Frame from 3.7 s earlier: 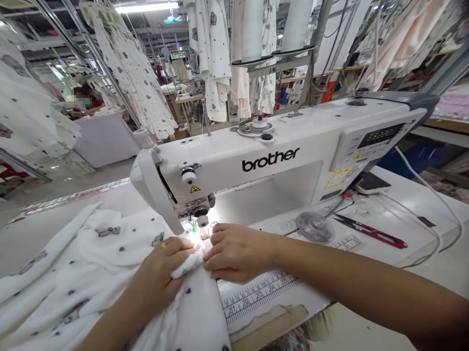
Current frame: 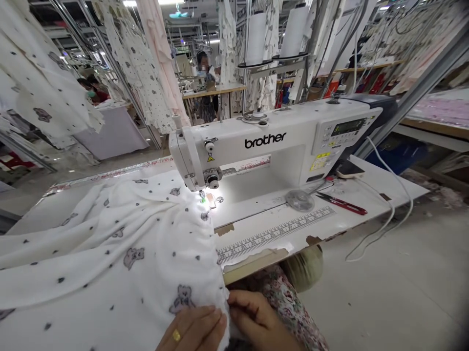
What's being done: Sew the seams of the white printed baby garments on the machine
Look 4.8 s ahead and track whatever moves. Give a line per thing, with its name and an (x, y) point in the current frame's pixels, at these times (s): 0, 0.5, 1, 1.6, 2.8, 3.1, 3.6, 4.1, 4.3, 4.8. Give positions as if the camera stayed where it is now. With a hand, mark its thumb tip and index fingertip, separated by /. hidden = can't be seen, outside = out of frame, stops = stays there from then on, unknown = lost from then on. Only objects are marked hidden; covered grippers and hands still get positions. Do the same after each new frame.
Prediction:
large white bear-print garment: (117, 263) (120, 261) (118, 255) (127, 237) (137, 218) (137, 218) (134, 217) (136, 216) (137, 218) (136, 219)
right hand: (228, 310)/(213, 307) (226, 302)/(214, 315) (220, 297)/(216, 293) (232, 293)/(236, 290) (221, 265)/(224, 262) (223, 266)/(229, 264) (224, 246)/(225, 248) (219, 237)/(222, 238) (219, 237)/(219, 235) (219, 237)/(226, 239)

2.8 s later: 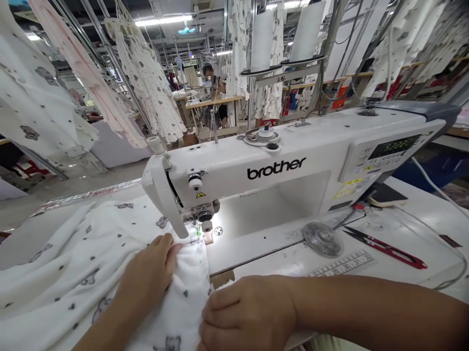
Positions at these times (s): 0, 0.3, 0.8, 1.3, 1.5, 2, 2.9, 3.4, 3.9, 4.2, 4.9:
large white bear-print garment: (99, 273) (99, 273) (99, 267) (98, 269) (99, 273) (99, 273) (107, 265) (102, 264) (96, 276) (86, 280) (104, 278)
left hand: (173, 246)/(170, 254) (172, 253)/(189, 243) (173, 246)/(195, 238) (181, 253)/(173, 255) (174, 261)/(171, 266) (175, 264)/(198, 247) (181, 256)/(199, 247) (183, 243)/(192, 246) (182, 262)/(191, 260) (180, 244)/(165, 264) (196, 266)/(199, 254)
right hand: outside/(215, 346) outside/(222, 349) (218, 311)/(219, 316) (210, 302)/(214, 300) (208, 306)/(210, 298) (210, 298)/(221, 300) (207, 269)/(216, 277) (204, 255)/(206, 261) (204, 256)/(201, 255) (207, 264)/(212, 265) (215, 269)/(215, 268)

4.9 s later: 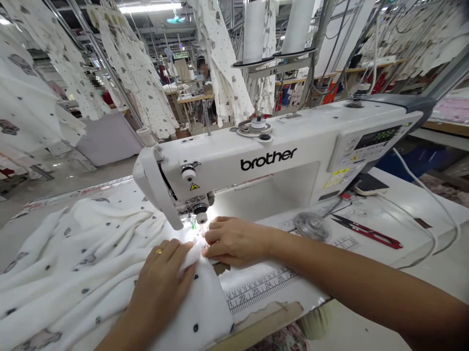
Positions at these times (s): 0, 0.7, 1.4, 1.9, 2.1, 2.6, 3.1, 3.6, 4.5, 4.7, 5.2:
large white bear-print garment: (99, 273) (104, 272) (91, 273) (94, 265) (95, 267) (80, 277) (82, 271) (80, 277) (68, 281) (70, 276) (83, 267)
left hand: (192, 258)/(196, 247) (188, 263)/(203, 252) (179, 248)/(197, 237) (181, 247)/(199, 239) (180, 245)/(197, 235) (159, 251)/(172, 239) (157, 269)/(180, 244) (187, 275)/(195, 273) (177, 256)/(197, 239) (179, 257)/(191, 253) (189, 250)/(197, 253)
right hand: (211, 259)/(212, 258) (212, 257)/(214, 258) (204, 255)/(197, 238) (206, 252)/(199, 236) (206, 250)/(200, 236) (211, 288)/(203, 277) (215, 305)/(205, 293) (216, 309)/(210, 296) (209, 293)/(202, 275) (210, 292)/(207, 278) (214, 288)/(204, 278)

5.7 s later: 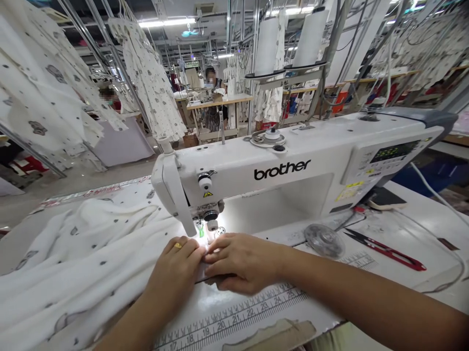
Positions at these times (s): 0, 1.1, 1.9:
large white bear-print garment: (95, 268) (101, 268) (82, 268)
left hand: (199, 255)/(206, 255) (201, 257)/(211, 254) (188, 253)/(201, 237)
right hand: (220, 289)/(208, 284) (219, 265)/(213, 262) (212, 260)/(207, 240)

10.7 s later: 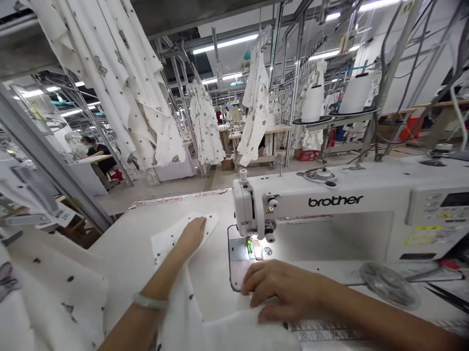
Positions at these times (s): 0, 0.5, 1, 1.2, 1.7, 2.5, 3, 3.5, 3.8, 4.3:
small white bear-print garment piece: (187, 292) (209, 268) (213, 255) (215, 247) (218, 243) (211, 247) (207, 250) (209, 247) (208, 243) (206, 241)
left hand: (210, 227)/(210, 221) (239, 295)/(250, 269) (242, 273)/(256, 258) (239, 265)/(254, 251) (238, 260)/(255, 253) (239, 263)/(259, 262) (248, 259)/(254, 262) (240, 265)/(257, 267) (241, 252)/(253, 253) (237, 247)/(250, 249)
right hand: (263, 334)/(254, 317) (262, 295)/(250, 281) (261, 287)/(263, 279) (261, 284)/(260, 272) (263, 283)/(258, 270) (264, 277)/(260, 270) (257, 262)/(261, 265) (263, 277)/(263, 273) (258, 276)/(255, 257) (261, 269)/(263, 264)

